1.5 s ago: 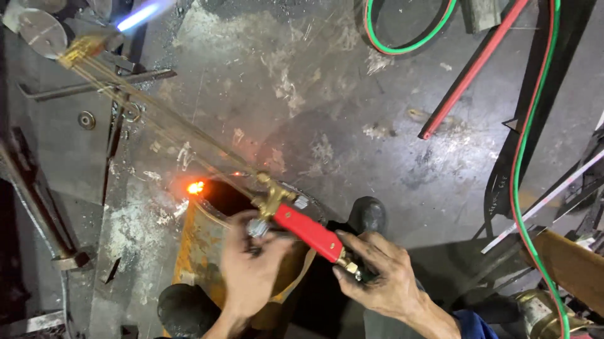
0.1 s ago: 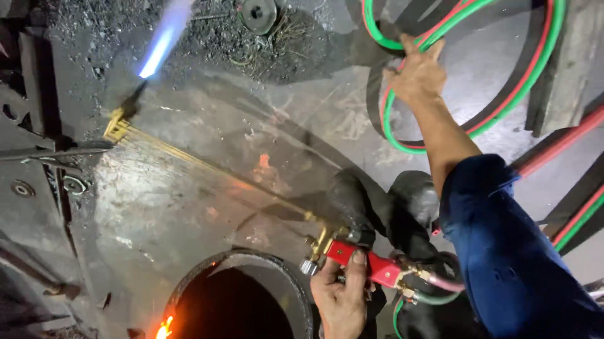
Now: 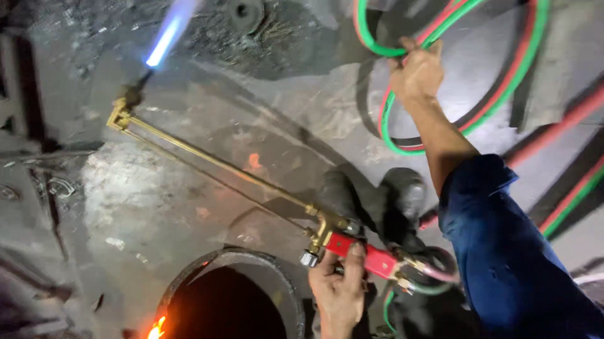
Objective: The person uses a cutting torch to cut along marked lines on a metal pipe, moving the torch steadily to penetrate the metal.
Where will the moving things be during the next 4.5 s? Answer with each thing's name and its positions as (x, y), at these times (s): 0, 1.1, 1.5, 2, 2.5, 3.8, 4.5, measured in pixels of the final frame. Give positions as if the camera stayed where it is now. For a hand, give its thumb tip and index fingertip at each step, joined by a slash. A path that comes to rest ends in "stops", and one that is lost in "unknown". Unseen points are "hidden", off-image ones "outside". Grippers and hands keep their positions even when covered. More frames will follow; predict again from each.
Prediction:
brass cutting torch with red handle: (293, 215) (275, 216) (262, 223) (260, 237) (265, 322) outside outside
red and green twin gas hose: (427, 40) (426, 97) (426, 97) (377, 85) outside stops
grey metal channel bar: (552, 66) (439, 55) (345, 49) (334, 95) stops
left hand: (357, 249)/(362, 249) (348, 243)/(348, 239) (340, 242)/(341, 240) (323, 255)/(321, 249) outside outside outside
right hand: (389, 61)/(402, 35) (406, 125)/(464, 105) (329, 113)/(339, 83) (392, 107)/(383, 87) outside/(442, 326) outside outside

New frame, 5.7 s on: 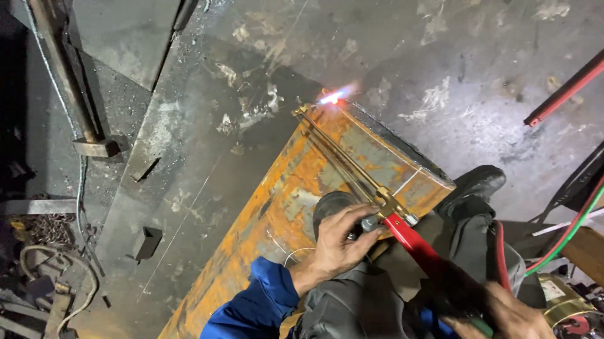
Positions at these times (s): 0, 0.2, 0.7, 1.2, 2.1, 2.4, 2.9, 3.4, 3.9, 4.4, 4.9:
right hand: (453, 317)/(469, 281) (469, 317)/(471, 284) (452, 320)/(473, 280) (449, 320)/(470, 284) (451, 324)/(469, 282) (457, 328)/(467, 287) (455, 327)/(466, 288) (457, 328)/(468, 284) (469, 325)/(459, 285) (456, 330)/(469, 286) (456, 328)/(468, 284)

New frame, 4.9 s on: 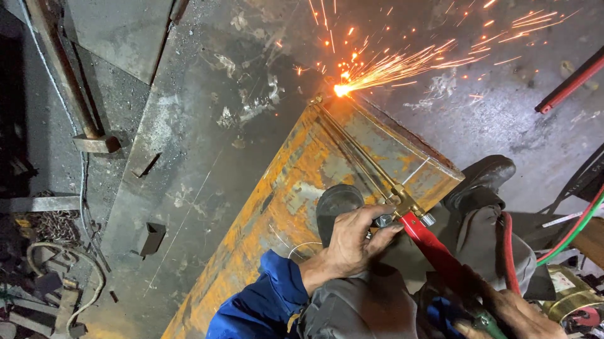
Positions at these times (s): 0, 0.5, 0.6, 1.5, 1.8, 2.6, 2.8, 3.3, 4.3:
brass cutting torch with red handle: (394, 194) (395, 194) (395, 195) (395, 197) (394, 197) (393, 197) (393, 197) (393, 199) (368, 196)
left hand: (400, 231)/(389, 208) (399, 233)/(391, 208) (399, 234)/(390, 208) (400, 237)/(392, 210) (400, 238)/(392, 211) (400, 238)/(393, 212) (401, 238)/(391, 213) (401, 242)/(391, 215) (379, 233)/(370, 213)
right hand: (469, 316)/(480, 273) (477, 314)/(480, 279) (479, 294)/(476, 280) (478, 305)/(480, 285) (477, 311)/(480, 289) (474, 321)/(479, 289) (474, 321)/(480, 288) (473, 322)/(479, 286) (453, 326)/(451, 287)

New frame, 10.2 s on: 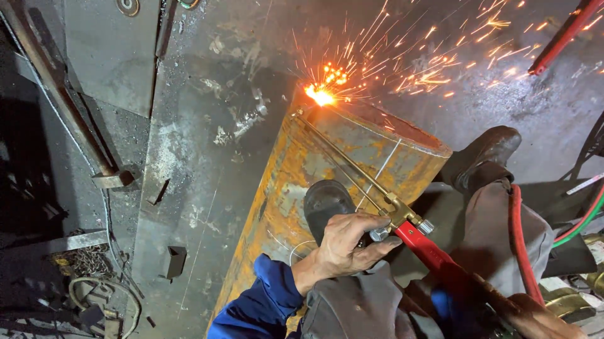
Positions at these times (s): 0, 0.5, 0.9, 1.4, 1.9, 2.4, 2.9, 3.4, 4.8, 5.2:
left hand: (396, 243)/(384, 221) (397, 245)/(384, 222) (399, 247)/(386, 222) (399, 250)/(387, 223) (399, 251)/(388, 224) (399, 249)/(391, 223) (399, 253)/(390, 224) stops

